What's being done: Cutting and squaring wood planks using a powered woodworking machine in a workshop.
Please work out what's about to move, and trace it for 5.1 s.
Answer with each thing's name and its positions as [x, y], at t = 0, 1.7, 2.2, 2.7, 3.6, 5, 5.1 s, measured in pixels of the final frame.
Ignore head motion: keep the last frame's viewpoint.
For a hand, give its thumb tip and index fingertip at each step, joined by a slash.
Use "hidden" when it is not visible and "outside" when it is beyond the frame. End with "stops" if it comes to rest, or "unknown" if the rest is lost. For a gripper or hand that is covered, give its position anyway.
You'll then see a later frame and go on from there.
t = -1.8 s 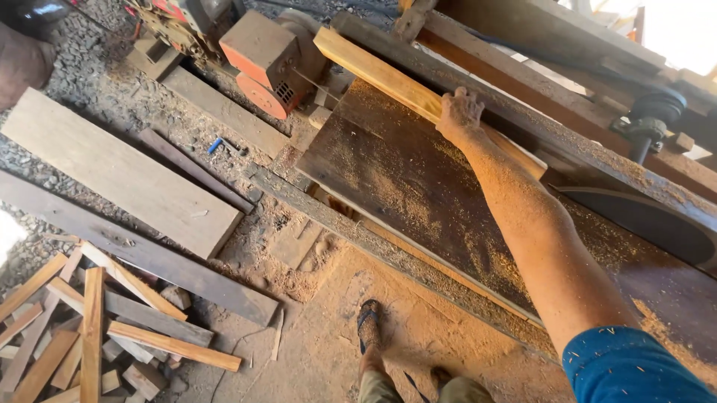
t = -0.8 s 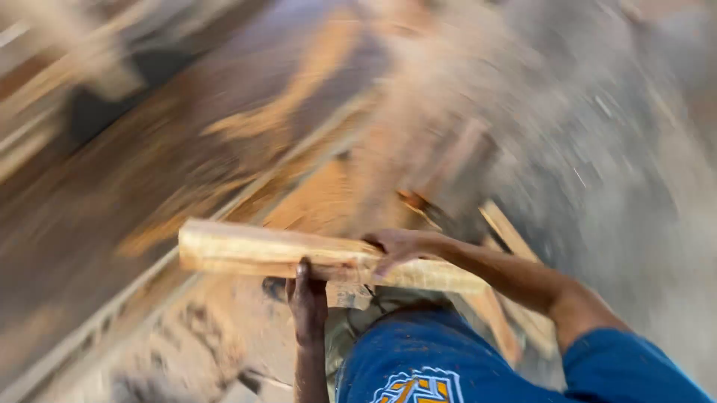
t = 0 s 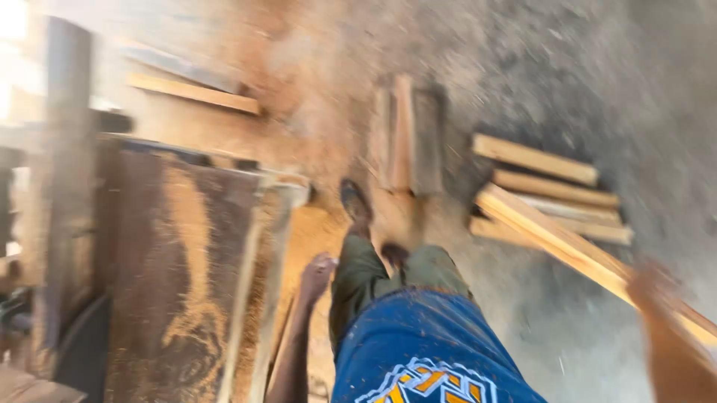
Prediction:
yellow plank with reddish streak: [594, 263] hidden hidden hidden [566, 220] stops
thick squared wood beam: [185, 69] [185, 69] [178, 57] outside outside [211, 5] [202, 22]
left hand: [333, 263]/[330, 259] [220, 37]/[216, 64] [211, 31]/[189, 59] outside outside outside [28, 47]/[42, 51]

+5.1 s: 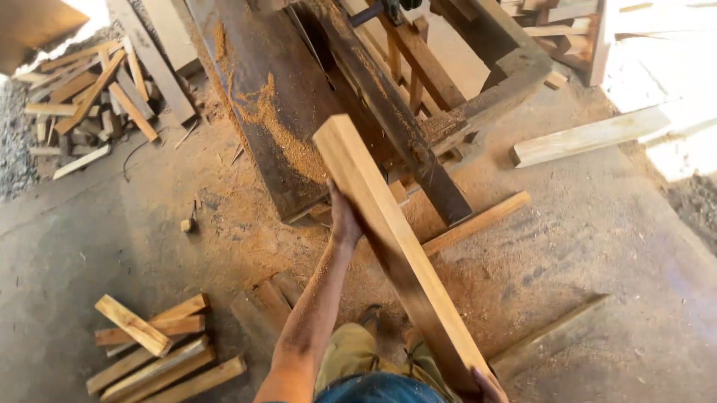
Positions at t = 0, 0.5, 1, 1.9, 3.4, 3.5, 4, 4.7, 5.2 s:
thick squared wood beam: [401, 252] [379, 222] [351, 188] [385, 190] [375, 167] [375, 166] [368, 163] [365, 158] [364, 157]
left hand: [340, 179]/[369, 177] [353, 211]/[354, 206] [315, 187]/[318, 163] [366, 163]/[352, 163] [357, 144]/[339, 146] [357, 143]/[339, 146] [353, 139]/[335, 140] [351, 133]/[333, 136] [349, 133]/[332, 135]
right hand: [477, 363]/[463, 354] [438, 325]/[435, 305] [422, 309]/[393, 253] [444, 296]/[439, 284] [425, 269]/[425, 261] [425, 267]/[425, 260] [421, 264]/[422, 256] [418, 259]/[417, 254] [417, 258]/[416, 253]

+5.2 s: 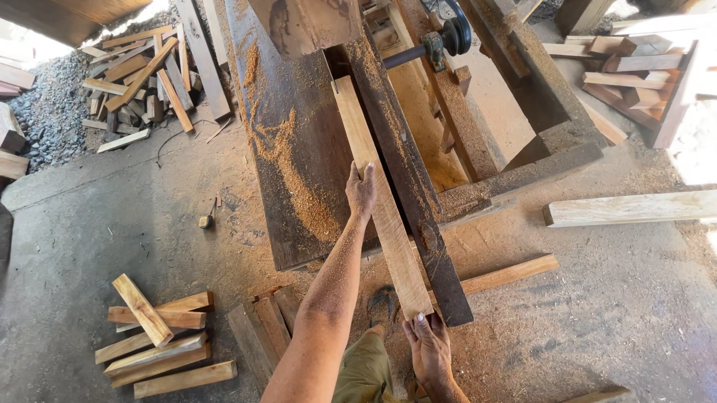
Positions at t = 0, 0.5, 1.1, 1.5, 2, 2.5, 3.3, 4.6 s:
thick squared wood beam: [382, 196] [382, 194] [380, 175] [394, 167] [389, 165] [374, 175] [391, 156] [373, 158]
left hand: [370, 164]/[352, 160] [372, 162]/[363, 159] [369, 152]/[368, 161] [389, 176]/[377, 172] [385, 173]/[379, 174] [375, 174]/[371, 185] [387, 162]/[388, 172] [384, 178]/[379, 182]
right hand: [424, 316]/[425, 306] [418, 316]/[416, 308] [418, 313]/[413, 298] [430, 306]/[425, 285] [421, 297]/[422, 280] [406, 291]/[408, 282] [413, 277]/[423, 272] [407, 273]/[419, 251]

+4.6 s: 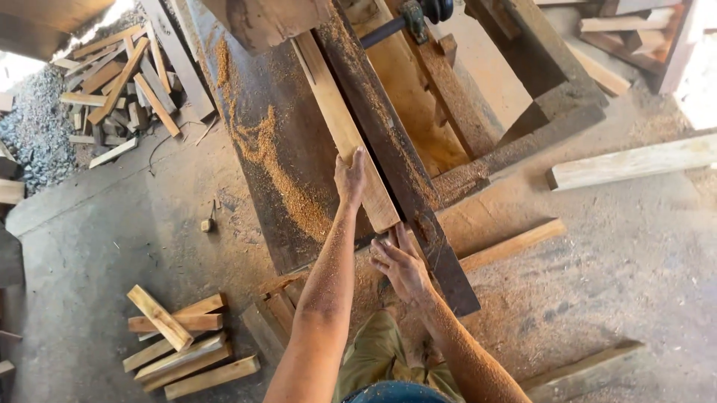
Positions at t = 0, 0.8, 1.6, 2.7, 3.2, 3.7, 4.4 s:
thick squared wood beam: [344, 129] [344, 112] [345, 105] [328, 78] stops
left hand: [360, 149]/[356, 153] [356, 128]/[351, 133] [359, 126]/[356, 124] [354, 139]/[345, 134] [350, 128]/[340, 124] [357, 124]/[339, 114] [363, 142]/[356, 128]
right hand: [388, 244]/[402, 221] [383, 222]/[397, 201] [396, 188]/[378, 168] [393, 155]/[373, 146] [386, 143]/[367, 134] [383, 130]/[363, 123] [377, 134]/[362, 116]

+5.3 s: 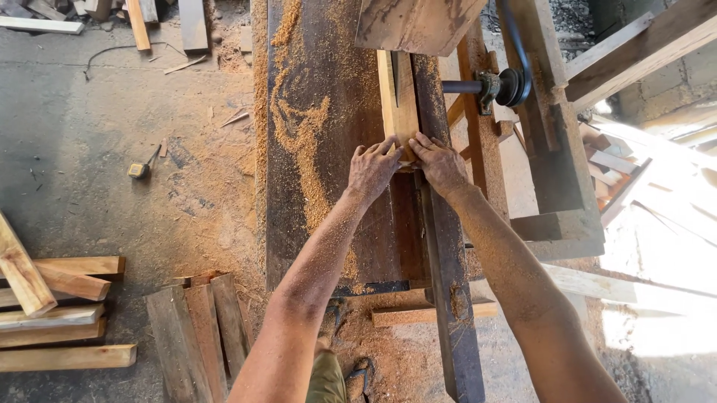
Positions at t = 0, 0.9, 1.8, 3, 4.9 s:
thick squared wood beam: [399, 98] [397, 97] [404, 96] outside outside
left hand: [406, 169]/[401, 153] [394, 155]/[390, 150] [291, 181]/[268, 179] [303, 189]/[283, 190] unknown
right hand: [415, 162]/[409, 139] [410, 151]/[407, 129] [416, 136]/[411, 112] [445, 79]/[458, 84] [313, 108]/[326, 102]

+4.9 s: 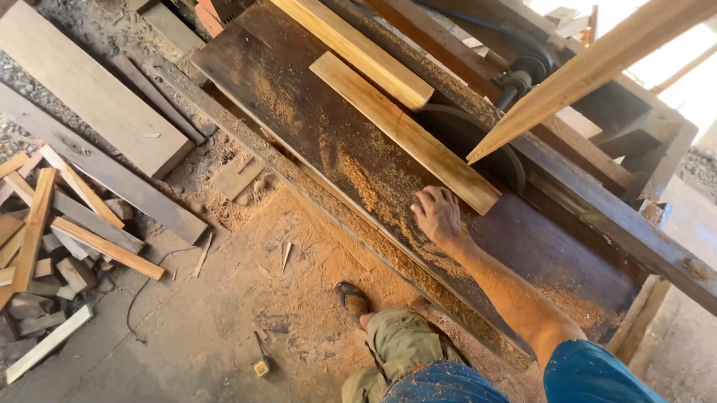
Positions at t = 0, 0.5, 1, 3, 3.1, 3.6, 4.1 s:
thick squared wood beam: [350, 47] [350, 47] [350, 47] [289, 77] [290, 104] [352, 281] outside
thin wood offcut strip: [403, 132] [419, 178] [379, 228] [4, 218] [4, 218] hidden hidden
right hand: [412, 206]/[419, 193] [468, 224]/[454, 203] [444, 274]/[445, 247] [305, 84]/[314, 55] [298, 111]/[308, 115] [354, 290]/[366, 277] outside

